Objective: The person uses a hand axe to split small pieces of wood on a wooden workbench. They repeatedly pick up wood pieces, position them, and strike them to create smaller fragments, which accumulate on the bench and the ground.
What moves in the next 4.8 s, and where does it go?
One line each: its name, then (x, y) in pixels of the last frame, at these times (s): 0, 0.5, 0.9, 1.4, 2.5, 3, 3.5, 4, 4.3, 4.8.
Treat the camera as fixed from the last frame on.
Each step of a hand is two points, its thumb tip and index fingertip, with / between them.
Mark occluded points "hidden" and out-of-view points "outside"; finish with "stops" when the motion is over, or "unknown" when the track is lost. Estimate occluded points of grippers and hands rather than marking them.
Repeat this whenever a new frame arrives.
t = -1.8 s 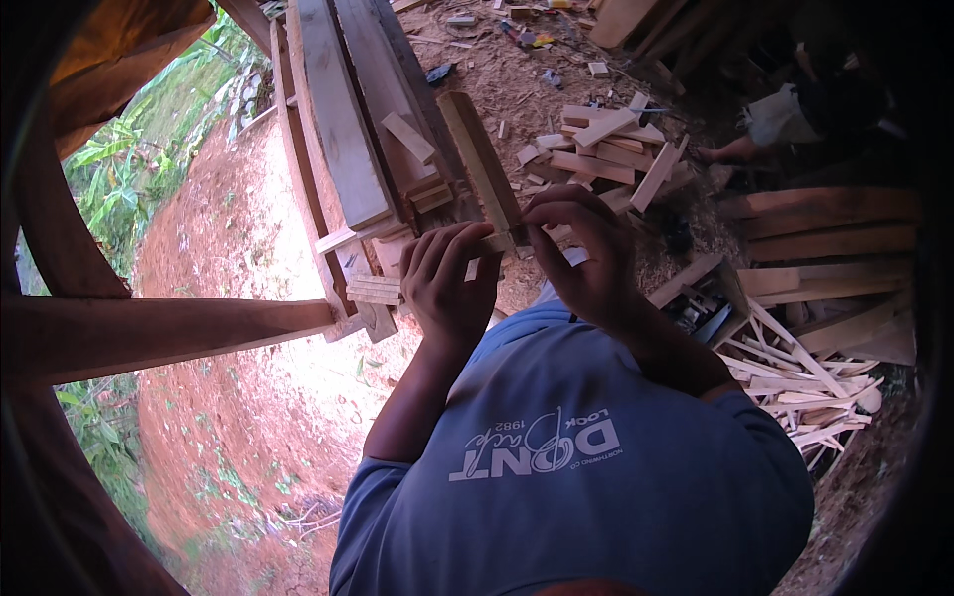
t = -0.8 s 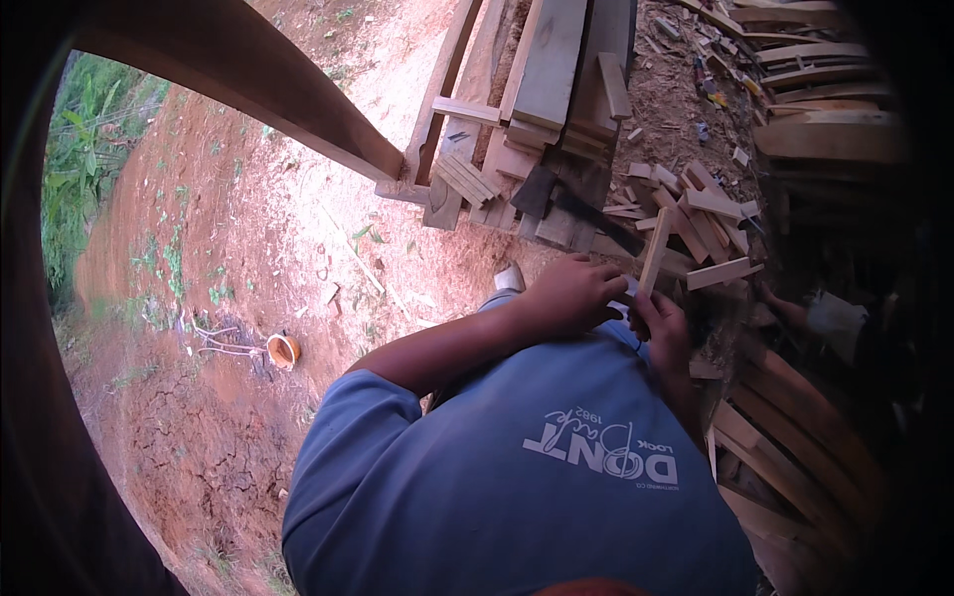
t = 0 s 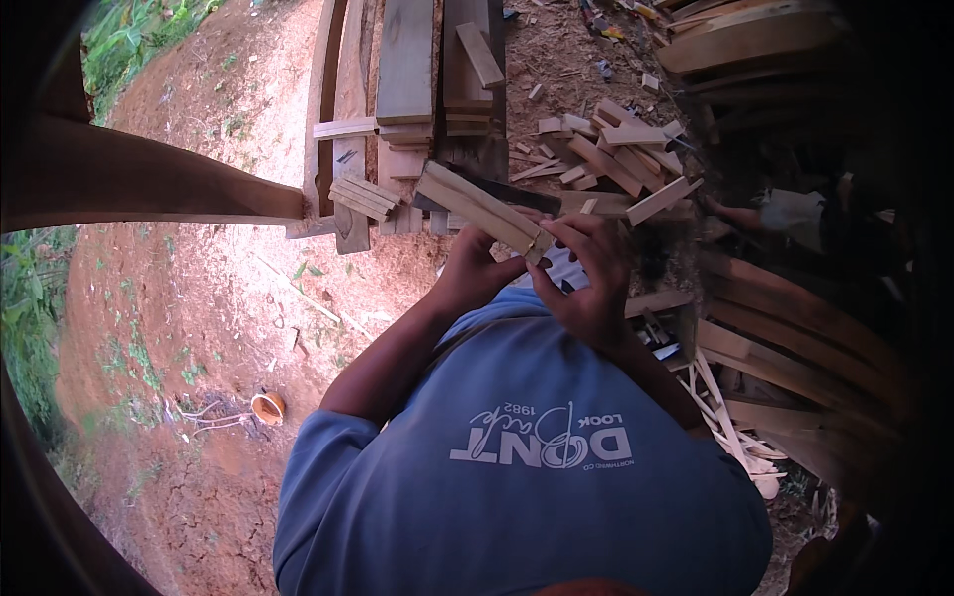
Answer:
L-shaped wooden corner piece: (499, 221) (506, 219) (529, 208) (537, 216) (542, 221) (547, 247) (554, 227) (535, 256) (550, 240) (539, 222)
left hand: (537, 264)/(543, 229) (546, 262)/(549, 226) (528, 254)/(529, 212) (461, 176)/(471, 182) (480, 233)/(487, 181) (535, 279)/(539, 222) (527, 223)/(530, 221) (500, 185)/(518, 208) (514, 229)/(524, 203) (493, 166)/(538, 219)
right hand: (541, 265)/(551, 222) (538, 261)/(559, 223) (556, 239)/(564, 220) (552, 237)/(543, 218) (563, 255)/(578, 213) (558, 275)/(577, 225) (562, 252)/(551, 208) (577, 299)/(561, 199) (585, 269)/(563, 202) (599, 238)/(565, 196)

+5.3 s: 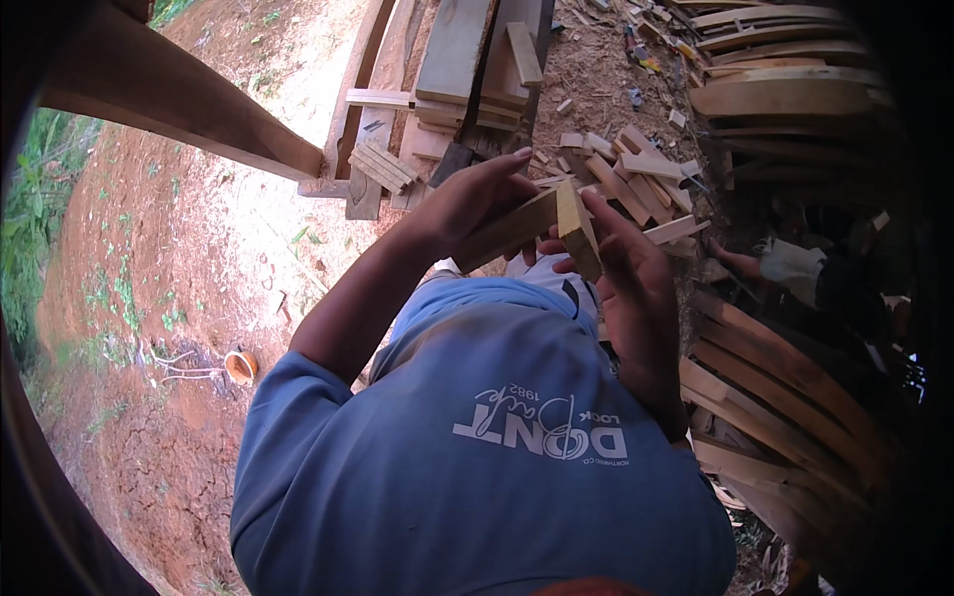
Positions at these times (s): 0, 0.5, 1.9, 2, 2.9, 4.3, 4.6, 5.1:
L-shaped wooden corner piece: (559, 213) (453, 245) (355, 255) (350, 259) (340, 271) (471, 267) (469, 251) (414, 277)
short flat wooden slat: (389, 161) (389, 161) (389, 161) (389, 161) (405, 158) (520, 225) (492, 203) (393, 140)
left hand: (527, 154)/(557, 214) (444, 249)/(435, 249) (376, 259)/(355, 259) (375, 259)/(353, 259) (343, 265)/(340, 260) (457, 260)/(429, 230) (470, 253)/(470, 263) (416, 281)/(422, 287)
right hand: (615, 232)/(587, 196) (526, 267)/(532, 251) (418, 162)/(420, 157) (417, 162)/(419, 158) (421, 157)/(426, 151) (492, 250)/(497, 241) (487, 225)/(495, 203) (421, 152)/(414, 142)

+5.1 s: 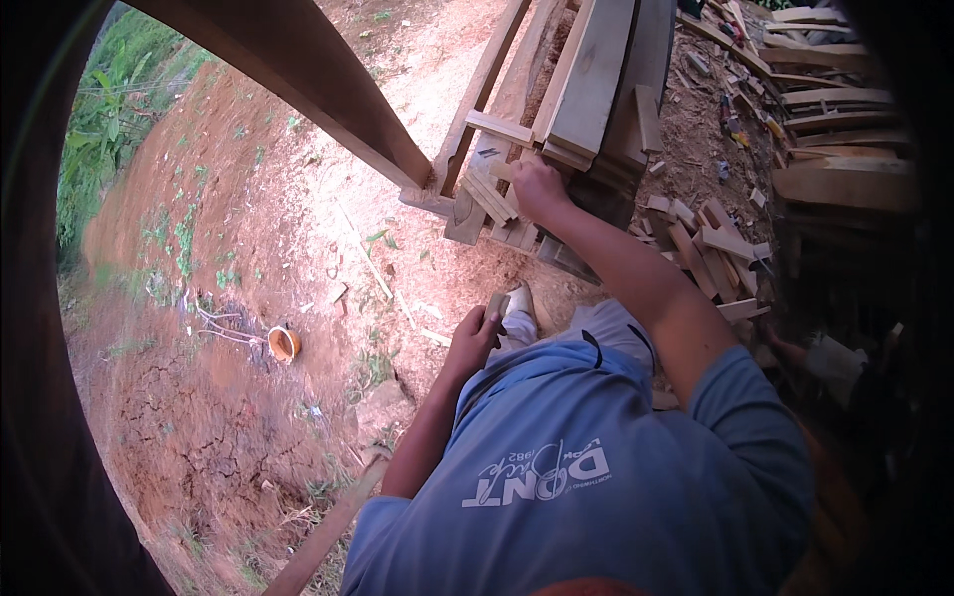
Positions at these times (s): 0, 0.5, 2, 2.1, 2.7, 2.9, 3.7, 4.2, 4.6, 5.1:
L-shaped wooden corner piece: (496, 308) (485, 309) (510, 322) (511, 317) (550, 284) (553, 284) (557, 277) (558, 277) (562, 270) (565, 264)
short flat wooden slat: (504, 171) (479, 186) (487, 199) stops
left hand: (498, 313)/(501, 319) (486, 312)/(493, 318) (519, 294)/(528, 302) (523, 290)/(531, 298) (563, 266)/(566, 279) (566, 263)/(567, 277) (569, 258)/(570, 274) (569, 257)/(571, 274) (570, 258)/(571, 275) (561, 274)/(546, 269)
right hand: (525, 188)/(521, 177) (493, 205)/(496, 188) (565, 233)/(563, 223) (575, 242)/(572, 232) (599, 266)/(601, 265) (593, 261)/(595, 260) (586, 254)/(590, 254) stops

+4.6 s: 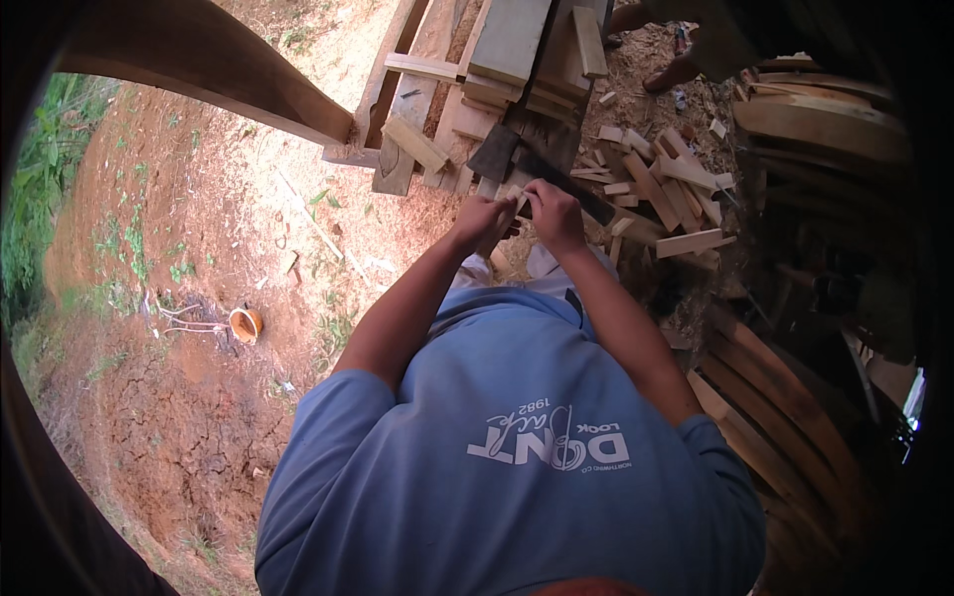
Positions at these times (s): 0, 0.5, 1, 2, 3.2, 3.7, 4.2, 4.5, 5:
L-shaped wooden corner piece: (507, 210) (509, 204) (522, 192) (529, 196) (517, 201) (520, 197) (521, 198) (521, 197) (512, 202)
hand axe with dark handle: (537, 165) (537, 165) (537, 165) (539, 168) (559, 230) (560, 230) (560, 231) stops
left hand: (513, 197)/(516, 215) (506, 215)/(489, 211) (523, 195)/(520, 171) (517, 191)/(512, 172) (517, 195)/(512, 179) (517, 194)/(514, 178) (517, 191)/(513, 177) (520, 193)/(514, 177) (516, 199)/(509, 173)
right hand: (528, 193)/(533, 192) (527, 194)/(530, 191) (530, 191)/(529, 185) (552, 188)/(557, 163) (563, 245)/(561, 252) (562, 244)/(561, 251) (563, 244)/(561, 250) (563, 246)/(563, 255) (562, 253)/(558, 266)

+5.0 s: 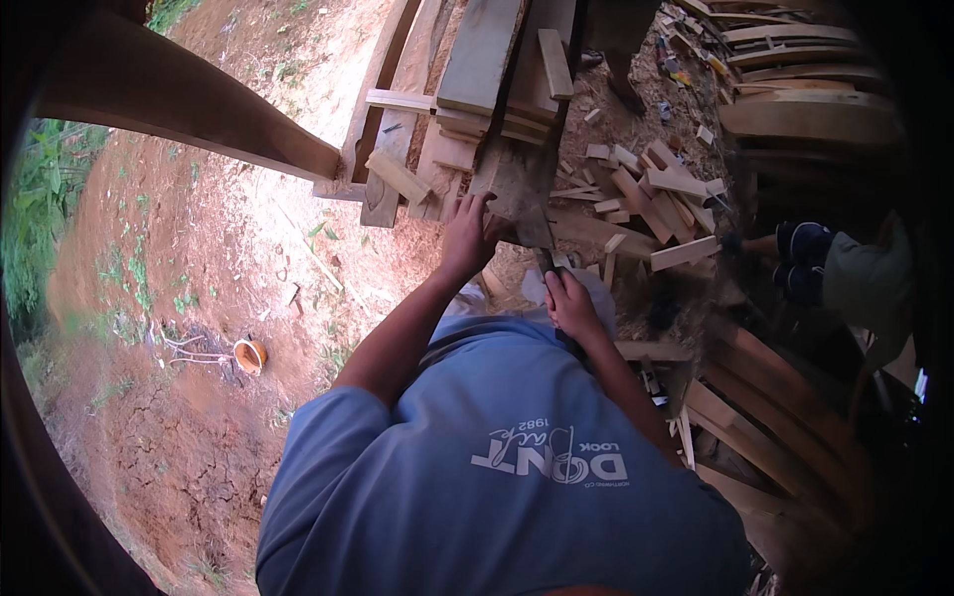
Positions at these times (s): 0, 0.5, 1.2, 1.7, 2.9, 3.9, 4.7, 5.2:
L-shaped wooden corner piece: (495, 228) (486, 235) (494, 232) (497, 231) (497, 230) (496, 232) (454, 259) (482, 267)
hand axe with dark handle: (544, 259) (534, 250) (538, 245) (544, 247) (542, 244) (547, 252) (576, 250) (569, 256)
left hand: (499, 225)/(490, 200) (496, 224)/(470, 216) (492, 237)/(492, 263) (495, 236)/(496, 261) (495, 236)/(495, 265) (492, 235)/(494, 261) (462, 254)/(466, 227) (485, 261)/(496, 236)
right hand: (547, 275)/(545, 287) (538, 265)/(540, 276) (540, 259)/(542, 268) (544, 263)/(542, 263) (546, 262)/(543, 265) (552, 270)/(549, 281) (576, 270)/(571, 284) (569, 275)/(564, 285)

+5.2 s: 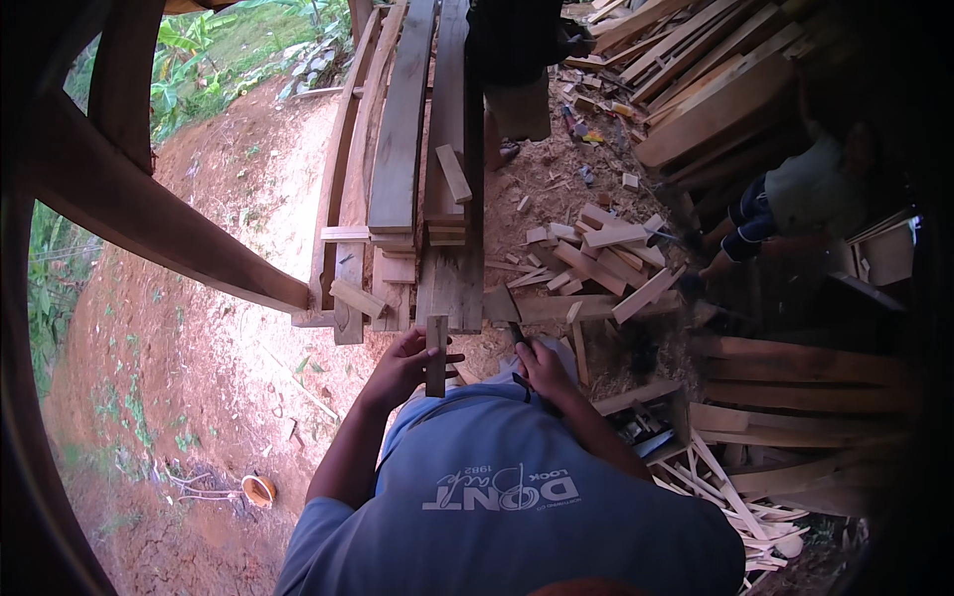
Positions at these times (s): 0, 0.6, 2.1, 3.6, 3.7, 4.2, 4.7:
L-shaped wooden corner piece: (437, 356) (406, 386) (448, 323) (396, 400) (393, 400) (452, 329) (449, 328)
hand axe with dark handle: (514, 329) (519, 327) (474, 324) (469, 288) (467, 287) (501, 313) (479, 332)
left hand: (436, 350)/(442, 329) (388, 325)/(410, 338) (446, 328)/(455, 343) (379, 357)/(382, 378) (376, 357)/(377, 377) (445, 330)/(454, 347) (446, 328)/(456, 343)
right hand: (518, 346)/(518, 356) (523, 343)/(521, 355) (481, 337)/(483, 337) (470, 300)/(485, 284) (468, 300)/(482, 282) (503, 322)/(507, 334) (486, 346)/(488, 349)

